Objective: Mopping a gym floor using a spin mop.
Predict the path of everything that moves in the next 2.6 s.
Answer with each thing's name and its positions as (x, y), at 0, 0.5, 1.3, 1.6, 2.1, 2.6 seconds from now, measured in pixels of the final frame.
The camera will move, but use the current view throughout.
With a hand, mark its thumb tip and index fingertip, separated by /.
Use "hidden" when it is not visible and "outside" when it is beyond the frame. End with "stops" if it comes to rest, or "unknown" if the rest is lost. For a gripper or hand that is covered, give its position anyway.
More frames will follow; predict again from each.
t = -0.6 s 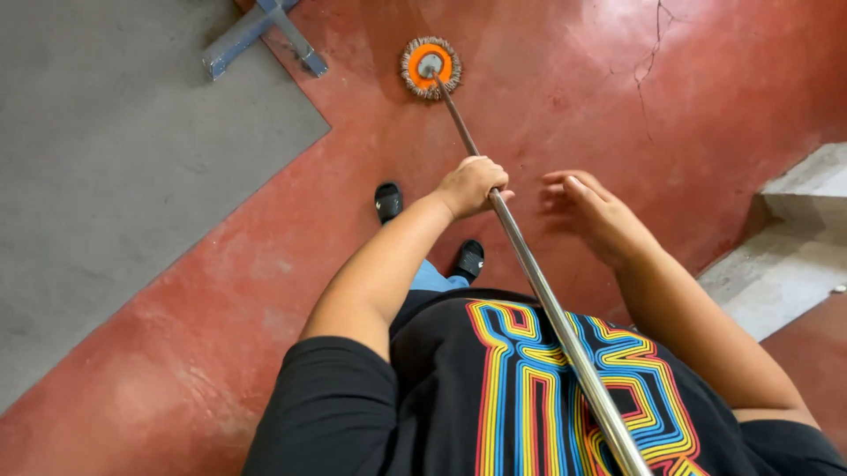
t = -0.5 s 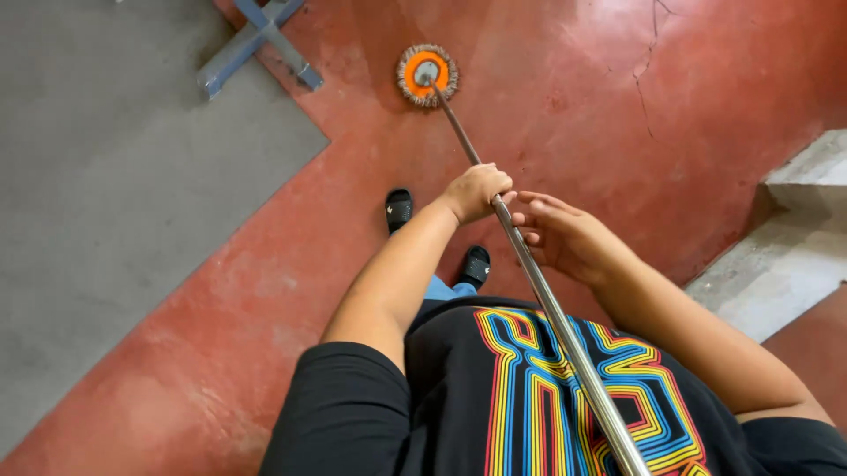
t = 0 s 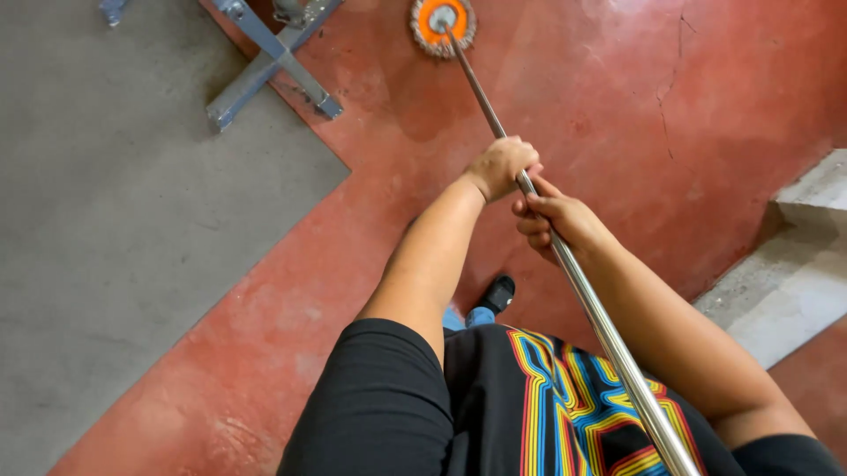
spin mop with orange head and steel handle: (528, 186) (506, 222) (477, 386) (437, 348) (449, 395) (495, 281)
left hand: (542, 172)/(526, 172) (513, 205)/(507, 203) (482, 358)/(476, 357) (446, 322)/(442, 320) (458, 383)/(448, 367) (497, 270)/(492, 262)
right hand: (533, 196)/(529, 172) (504, 241)/(507, 211) (470, 433)/(476, 389) (429, 377)/(439, 338) (437, 436)/(450, 400) (501, 301)/(509, 277)

